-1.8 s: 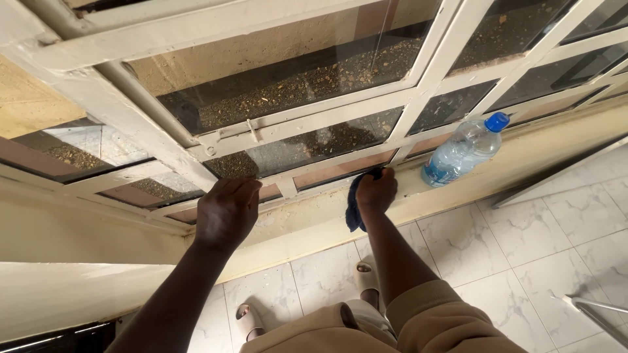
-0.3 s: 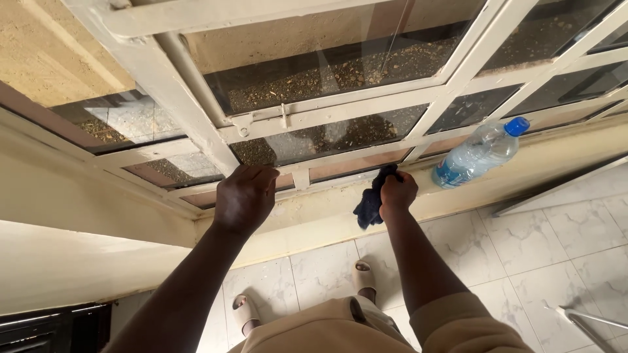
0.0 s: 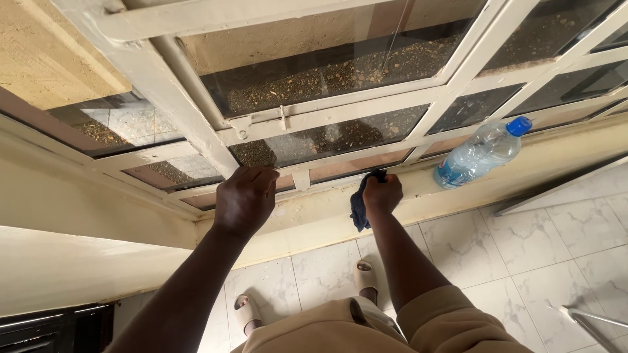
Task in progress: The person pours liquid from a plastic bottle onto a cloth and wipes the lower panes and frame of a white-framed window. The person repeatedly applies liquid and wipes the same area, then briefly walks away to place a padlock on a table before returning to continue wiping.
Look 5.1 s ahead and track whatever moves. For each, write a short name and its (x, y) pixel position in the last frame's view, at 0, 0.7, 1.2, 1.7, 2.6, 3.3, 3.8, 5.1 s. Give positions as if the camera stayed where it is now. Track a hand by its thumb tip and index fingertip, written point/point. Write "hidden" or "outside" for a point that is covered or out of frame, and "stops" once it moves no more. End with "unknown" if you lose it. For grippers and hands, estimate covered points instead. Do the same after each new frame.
dark blue cloth: (360, 203) (312, 207) (296, 207) (305, 228) (284, 198) (281, 203) (269, 206) (245, 207)
left hand: (268, 173)/(275, 178) (268, 174)/(275, 177) (266, 173)/(271, 178) (265, 175)/(268, 181) (191, 191)/(198, 192) (195, 192)/(194, 195) (192, 195)/(191, 198) (177, 194)/(185, 192)
right hand: (374, 182)/(376, 181) (317, 191)/(321, 191) (295, 195)/(300, 195) (307, 201)/(310, 197) (284, 208)/(280, 204) (287, 218)/(276, 206) (278, 224)/(264, 210) (239, 230)/(245, 212)

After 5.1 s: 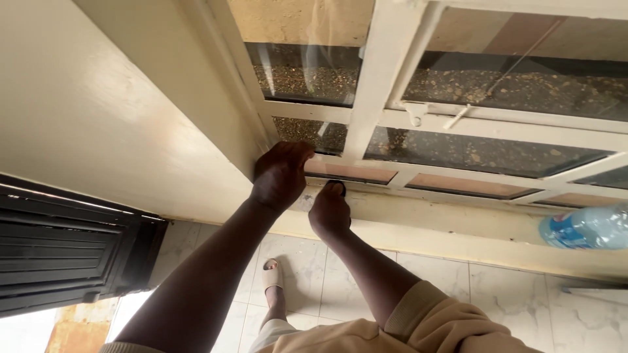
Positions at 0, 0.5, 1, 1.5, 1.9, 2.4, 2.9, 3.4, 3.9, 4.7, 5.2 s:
dark blue cloth: (336, 187) (324, 185) (312, 183) (330, 212) (324, 204) (319, 203) (331, 197) (345, 202) (367, 221) (334, 199) (349, 199)
left hand: (305, 155)/(312, 155) (299, 155)/(308, 157) (303, 158)/(309, 159) (332, 200)/(320, 195) (313, 194)/(312, 193) (304, 191)/(292, 194) (317, 185)/(317, 185) (337, 190)/(331, 195) (349, 212)/(332, 198) (312, 189)/(310, 191) (314, 187)/(305, 191)
right hand: (323, 206)/(333, 192) (302, 201)/(298, 189) (315, 204)/(308, 192) (327, 180)/(327, 173) (325, 202)/(322, 178) (341, 208)/(335, 201) (382, 225)/(371, 218) (390, 212)/(382, 193) (354, 204)/(348, 194) (359, 213)/(356, 208) (373, 200)/(352, 179)

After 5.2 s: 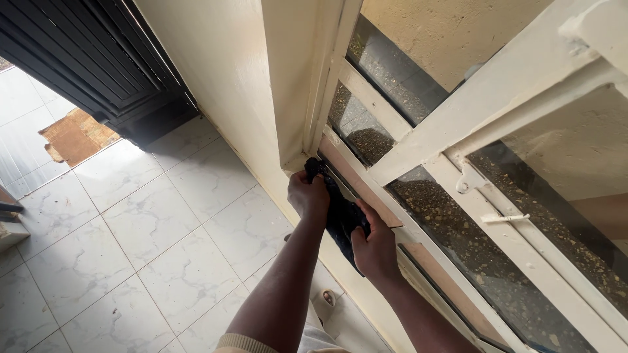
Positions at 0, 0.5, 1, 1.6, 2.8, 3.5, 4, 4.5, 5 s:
dark blue cloth: (339, 213) (343, 215) (347, 221) (351, 221) (338, 201) (346, 202) (343, 212) (355, 222) (372, 239)
left hand: (320, 178)/(311, 176) (326, 178)/(323, 178) (333, 190)/(329, 190) (337, 187)/(336, 191) (316, 157)/(314, 161) (331, 168)/(325, 170) (324, 173)/(323, 180) (340, 190)/(340, 196) (364, 212)/(362, 217)
right hand: (358, 231)/(356, 198) (357, 231)/(354, 203) (355, 245)/(355, 218) (360, 237)/(359, 214) (364, 237)/(359, 216) (372, 235)/(366, 213) (368, 244)/(360, 221) (376, 250)/(368, 228) (385, 261)/(378, 241)

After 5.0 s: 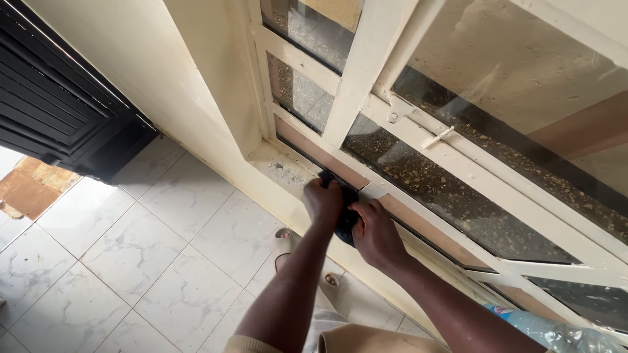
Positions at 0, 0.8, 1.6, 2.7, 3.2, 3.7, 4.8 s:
dark blue cloth: (345, 208) (345, 222) (352, 237) (324, 227) (310, 224) (300, 229) (245, 222)
clear plastic bottle with blue cap: (545, 331) (545, 331) (545, 331) outside (502, 308) (452, 324) (329, 242)
left hand: (332, 185)/(332, 190) (326, 198)/(329, 200) (374, 236)/(359, 224) (317, 202)/(323, 204) (301, 203)/(305, 202) (290, 209)/(289, 208) (237, 201)/(235, 209)
right hand: (361, 224)/(351, 208) (376, 227)/(369, 211) (374, 241)/(366, 216) (514, 333)/(559, 336) (474, 302)/(492, 295) (429, 303)/(435, 301) (325, 217)/(335, 216)

